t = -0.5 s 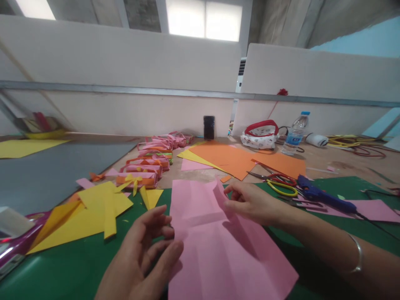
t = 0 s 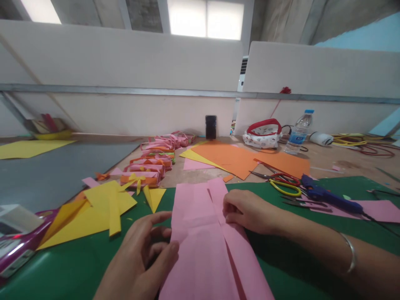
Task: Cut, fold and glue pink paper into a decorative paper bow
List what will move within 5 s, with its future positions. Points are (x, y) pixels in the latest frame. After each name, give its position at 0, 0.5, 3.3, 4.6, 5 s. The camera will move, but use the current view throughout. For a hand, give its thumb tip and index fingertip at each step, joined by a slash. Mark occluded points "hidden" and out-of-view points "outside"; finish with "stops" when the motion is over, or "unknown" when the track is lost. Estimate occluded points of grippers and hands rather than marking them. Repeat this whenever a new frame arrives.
creased pink paper sheet: (205, 243) (202, 246) hidden (212, 211) (212, 216)
left hand: (179, 234)/(167, 217) (171, 225)/(165, 211) unknown
right hand: (229, 216)/(228, 217) (202, 245)/(195, 227) (236, 195)/(233, 190) (237, 190)/(236, 187) (235, 198)/(236, 193)

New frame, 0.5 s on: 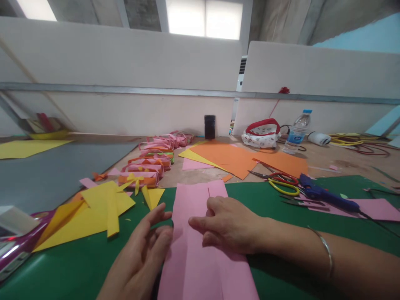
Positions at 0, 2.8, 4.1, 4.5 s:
creased pink paper sheet: (201, 246) hidden (211, 211) (211, 216)
right hand: (202, 245)/(195, 227) (235, 195)/(232, 190) (236, 190)/(235, 187) (235, 198)/(235, 193)

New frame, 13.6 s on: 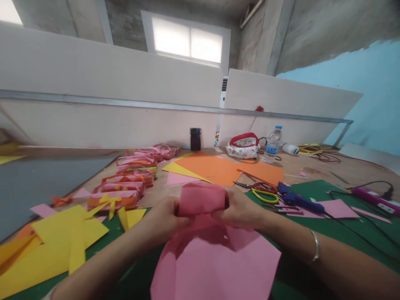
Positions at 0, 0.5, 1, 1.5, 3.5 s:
creased pink paper sheet: (211, 248) (217, 258) (219, 262) (230, 265) (206, 238)
left hand: (189, 222)/(193, 223) (193, 227)/(192, 225) (189, 230)/(196, 233) (202, 228)/(205, 218) (198, 204)/(199, 213)
right hand: (218, 217)/(210, 212) (224, 219)/(215, 221) (226, 216)/(213, 228) (226, 217)/(211, 217) (224, 227)/(224, 222)

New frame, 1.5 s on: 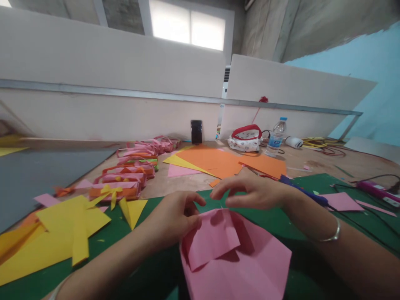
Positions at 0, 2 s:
creased pink paper sheet: (231, 254) (207, 228)
left hand: (203, 219)/(206, 209) (199, 195)/(200, 204)
right hand: (227, 208)/(212, 208) (225, 218)/(225, 213)

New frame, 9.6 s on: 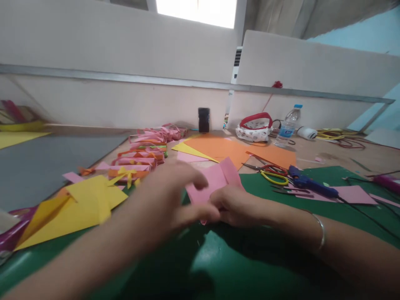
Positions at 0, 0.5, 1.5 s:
left hand: (217, 223)/(202, 201) (195, 206)/(192, 220) (221, 214)/(218, 219)
right hand: (210, 221)/(209, 224) (237, 214)/(242, 214) (229, 207)/(230, 212)

